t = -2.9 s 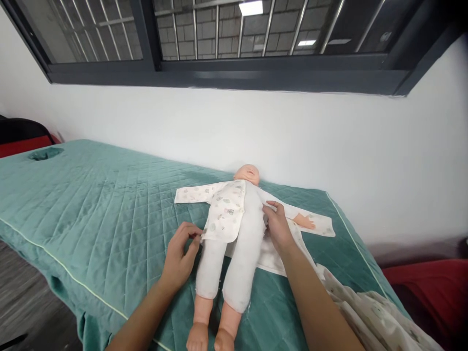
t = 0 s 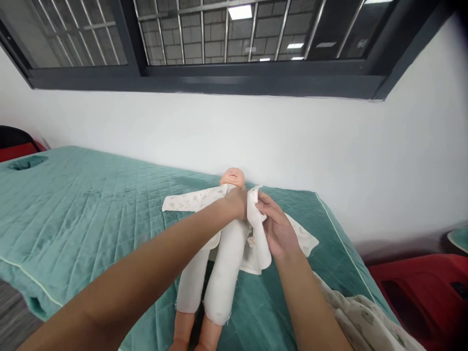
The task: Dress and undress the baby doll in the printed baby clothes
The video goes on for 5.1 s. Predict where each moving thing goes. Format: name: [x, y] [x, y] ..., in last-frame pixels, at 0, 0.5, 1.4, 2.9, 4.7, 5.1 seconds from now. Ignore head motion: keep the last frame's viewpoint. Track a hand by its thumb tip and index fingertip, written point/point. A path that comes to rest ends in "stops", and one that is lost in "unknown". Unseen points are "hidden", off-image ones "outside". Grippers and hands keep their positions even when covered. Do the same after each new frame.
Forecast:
baby doll: hidden [218, 243] [218, 243] [218, 243] [223, 240] [226, 238]
printed baby shirt: [252, 220] [227, 226] [224, 217] [229, 217] [235, 212] [237, 214]
right hand: [256, 204]/[255, 192] [242, 205]/[240, 201] [249, 219]/[250, 211] [302, 223]/[319, 216] [258, 209]/[249, 206] [267, 210]/[254, 206]

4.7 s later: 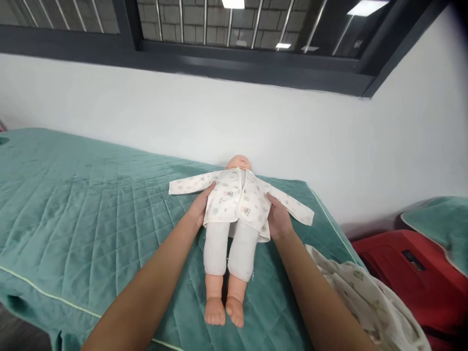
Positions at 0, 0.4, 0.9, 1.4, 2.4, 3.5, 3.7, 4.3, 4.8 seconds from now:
printed baby shirt: [238, 199] [241, 201] [243, 202] [241, 202] [244, 195] [267, 205] [269, 209] stops
printed baby pants: [369, 300] [369, 300] [369, 300] [369, 300] [369, 300] [369, 300] [369, 300] [354, 303] hidden
left hand: [220, 183]/[232, 187] [221, 185]/[231, 188] [220, 188]/[230, 190] [209, 188]/[210, 193] [238, 219]/[238, 217] [180, 207]/[177, 208] [174, 222]/[173, 221] [222, 265]/[226, 258] unknown
right hand: [264, 194]/[255, 192] [273, 194]/[260, 191] [283, 196]/[281, 198] [313, 203]/[335, 202] [248, 223]/[252, 224] [299, 222]/[298, 222] [328, 279]/[326, 262] [373, 305]/[389, 311] unknown

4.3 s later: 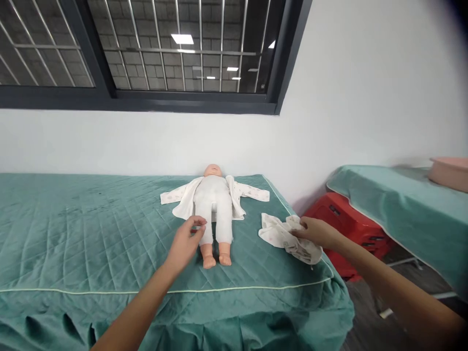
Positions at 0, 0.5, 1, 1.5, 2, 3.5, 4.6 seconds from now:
printed baby pants: [290, 238] [264, 225] [188, 285] [188, 239] [190, 235] [204, 245] [210, 273]
left hand: [204, 226]/[206, 224] [254, 193]/[252, 190] [139, 107]/[166, 125] [183, 177]/[198, 180] [188, 196]/[196, 187] [199, 208]/[211, 203] [229, 246]/[232, 246]
right hand: [292, 230]/[301, 231] [263, 192]/[269, 193] [225, 151]/[264, 175] [187, 227]/[192, 223] [191, 187]/[185, 193] [213, 212]/[204, 209] [229, 242]/[226, 242]

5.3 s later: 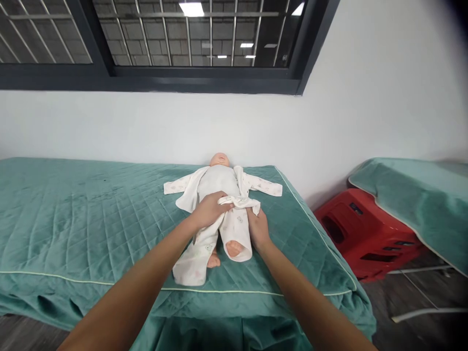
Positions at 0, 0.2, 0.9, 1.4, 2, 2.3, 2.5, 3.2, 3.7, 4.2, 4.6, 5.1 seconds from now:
printed baby pants: [219, 234] [221, 228] [212, 226] [211, 221] [211, 224] [212, 224] [213, 222] [213, 223] [214, 225] [222, 242] [222, 246] [218, 243]
left hand: [236, 202]/[233, 202] [233, 198]/[232, 196] [210, 197]/[213, 196] unknown
right hand: [246, 204]/[244, 200] [245, 198]/[242, 196] [211, 200]/[211, 199] [216, 195]/[215, 195] [212, 209]/[206, 202] [214, 193]/[211, 191] [215, 195]/[211, 191] [214, 197]/[211, 190] [211, 210]/[205, 201] [216, 219]/[212, 220] [221, 229]/[218, 229] [217, 227]/[214, 227]

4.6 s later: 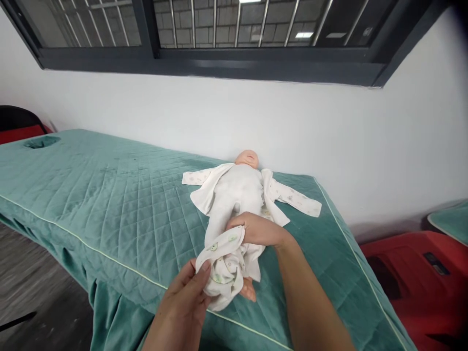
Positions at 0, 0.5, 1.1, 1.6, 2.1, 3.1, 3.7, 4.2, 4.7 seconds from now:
printed baby pants: [228, 264] [223, 259] [224, 271] [219, 275] [223, 267] [226, 233] [230, 229] stops
left hand: [215, 259]/[220, 254] [206, 245]/[207, 257] [212, 257]/[220, 260] [191, 274]/[193, 279] [199, 245]/[200, 257] [217, 187]/[219, 185] [214, 188]/[216, 185] [211, 179]/[215, 188] [240, 190]/[233, 194]
right hand: [230, 241]/[227, 240] [226, 237]/[224, 236] [228, 240]/[222, 240] [224, 248]/[229, 244] [223, 238]/[226, 238] [227, 206]/[230, 203] [250, 192]/[246, 198] [258, 187]/[259, 190] [254, 188]/[254, 191]

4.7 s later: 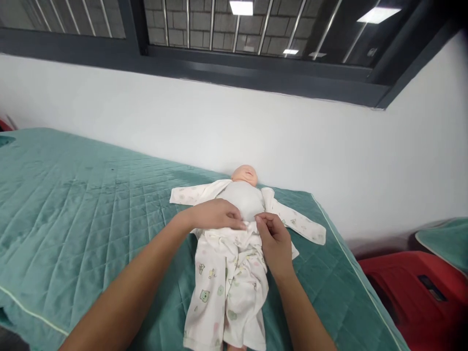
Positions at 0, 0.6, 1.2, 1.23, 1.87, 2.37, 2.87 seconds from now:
printed baby pants: [230, 277] [228, 270] [227, 270] [228, 269] [234, 259] [232, 270] [231, 270]
left hand: [243, 224]/[233, 227] [232, 206]/[222, 211] [233, 211]/[229, 210] [232, 208]/[228, 208] [215, 193]/[210, 191] [215, 215]/[213, 213] unknown
right hand: [257, 218]/[256, 219] [256, 217]/[253, 223] [248, 220]/[258, 227] [249, 216]/[260, 224] [270, 213]/[272, 213] [264, 223]/[266, 228] [265, 236]/[267, 237]

